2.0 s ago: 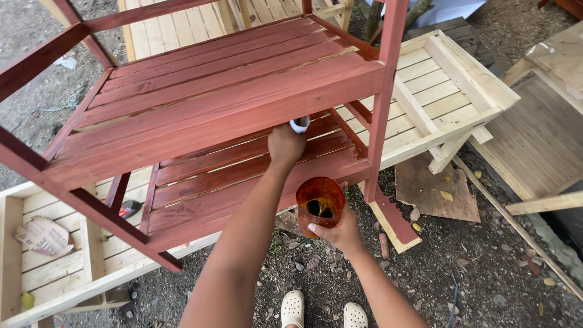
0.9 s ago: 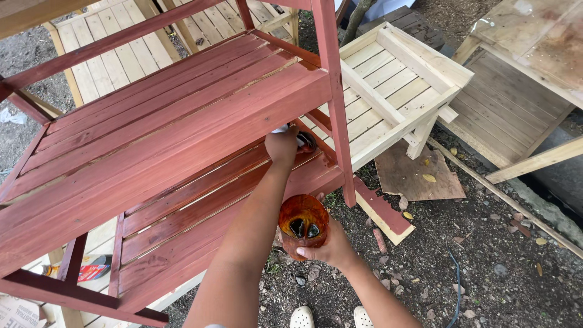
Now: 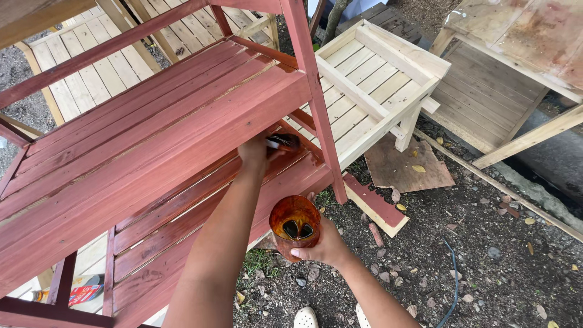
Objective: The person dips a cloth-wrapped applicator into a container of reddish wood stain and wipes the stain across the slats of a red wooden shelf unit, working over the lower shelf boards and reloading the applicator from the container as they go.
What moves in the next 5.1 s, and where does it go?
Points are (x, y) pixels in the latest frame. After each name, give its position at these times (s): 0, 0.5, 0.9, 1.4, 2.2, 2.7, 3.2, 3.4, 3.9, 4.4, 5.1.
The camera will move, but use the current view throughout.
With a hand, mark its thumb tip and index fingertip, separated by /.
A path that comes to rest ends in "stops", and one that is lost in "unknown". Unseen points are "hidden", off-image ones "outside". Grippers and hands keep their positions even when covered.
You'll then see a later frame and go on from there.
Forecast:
cloth-wrapped stain brush: (276, 142) (284, 148) (279, 136) (260, 141) (175, 202) (184, 187) (260, 120) (264, 121) (192, 170) (211, 165) (344, 185)
cut plastic bottle container of stain: (295, 226) (295, 226) (295, 227) (296, 227) (296, 221) (308, 217) (307, 214) (309, 216) (310, 213) (320, 217) (353, 220)
left hand: (267, 130)/(265, 131) (276, 134)/(278, 137) (265, 116)/(266, 120) (250, 127)/(250, 128) (164, 191)/(162, 193) (176, 175)/(170, 179) (241, 100)/(236, 100) (249, 93)/(249, 96) (165, 137)/(164, 139) (210, 158)/(209, 163) (350, 201)/(343, 196)
right hand: (293, 253)/(293, 212) (292, 252)/(293, 211) (293, 255)/(294, 209) (295, 255)/(294, 209) (293, 247)/(294, 212) (304, 240)/(307, 202) (303, 242)/(306, 196) (307, 246)/(307, 201) (309, 240)/(309, 199) (323, 242)/(317, 200) (348, 255)/(348, 192)

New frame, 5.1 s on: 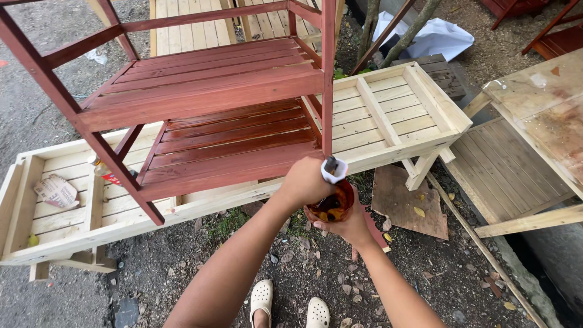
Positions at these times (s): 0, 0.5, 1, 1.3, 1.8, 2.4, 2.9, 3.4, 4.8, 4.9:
cloth-wrapped stain brush: (332, 172) (356, 216) (265, 189) (236, 180) (232, 167) (222, 159) (211, 163) (226, 173) (170, 161) (194, 168)
cut plastic bottle container of stain: (330, 202) (346, 197) (310, 193) (294, 192) (288, 193) (284, 197) (279, 198) stops
left hand: (331, 185)/(328, 180) (344, 223)/(344, 216) (261, 184)/(258, 181) (233, 176)/(235, 175) (239, 162)/(226, 161) (218, 167)/(214, 168) (216, 161)/(208, 162) (222, 173)/(219, 170) (172, 166)/(168, 165) (195, 168)/(192, 170)
right hand: (314, 224)/(335, 182) (327, 235)/(334, 213) (296, 214)/(315, 179) (286, 212)/(300, 177) (283, 214)/(307, 173) (281, 218)/(302, 173) (275, 217)/(300, 174) (268, 215)/(277, 183) (271, 217)/(283, 182) (271, 217)/(283, 181)

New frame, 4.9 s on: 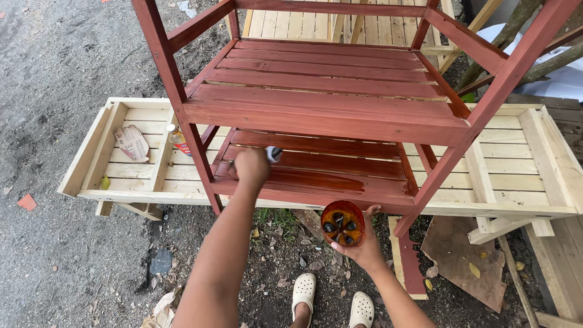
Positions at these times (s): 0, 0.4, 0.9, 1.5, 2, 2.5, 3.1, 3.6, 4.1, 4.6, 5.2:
cloth-wrapped stain brush: (262, 159) (349, 161) (242, 156) (321, 163) (325, 165) (388, 173) (391, 174) (354, 172) (259, 159) (295, 162) (401, 170)
cut plastic bottle container of stain: (343, 224) (343, 225) (342, 223) (342, 222) (341, 229) (345, 238) (337, 234) (335, 229) (342, 227) (342, 230) (331, 224)
left hand: (263, 159)/(260, 160) (344, 169)/(342, 168) (248, 158)/(238, 156) (319, 166)/(317, 171) (334, 168)/(325, 163) (396, 178)/(387, 171) (391, 186)/(392, 165) (351, 187)/(355, 171) (260, 173)/(256, 155) (290, 169)/(288, 168) (410, 174)/(403, 171)
right hand: (332, 244)/(354, 208) (332, 245)/(348, 213) (331, 244)/(346, 212) (331, 244)/(347, 212) (331, 250)/(348, 213) (328, 253)/(346, 213) (329, 255)/(347, 214) (327, 250)/(348, 210) (334, 248)/(354, 208) (333, 252)/(352, 211) (332, 256)/(345, 221)

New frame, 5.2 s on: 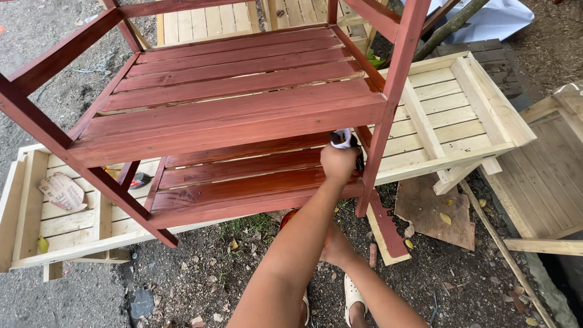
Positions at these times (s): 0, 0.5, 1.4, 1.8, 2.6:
cloth-wrapped stain brush: (347, 149) (254, 159) (294, 159) (326, 152) (321, 154)
cut plastic bottle container of stain: (291, 220) (331, 222) (328, 227) (325, 225) (330, 223)
left hand: (356, 150)/(349, 149) (259, 153)/(255, 154) (303, 156)/(293, 148) (333, 148)/(325, 143) (329, 150)/(320, 144)
right hand: (301, 253)/(304, 214) (325, 248)/(340, 202) (329, 252)/(335, 203) (325, 249)/(333, 203) (330, 247)/(336, 202)

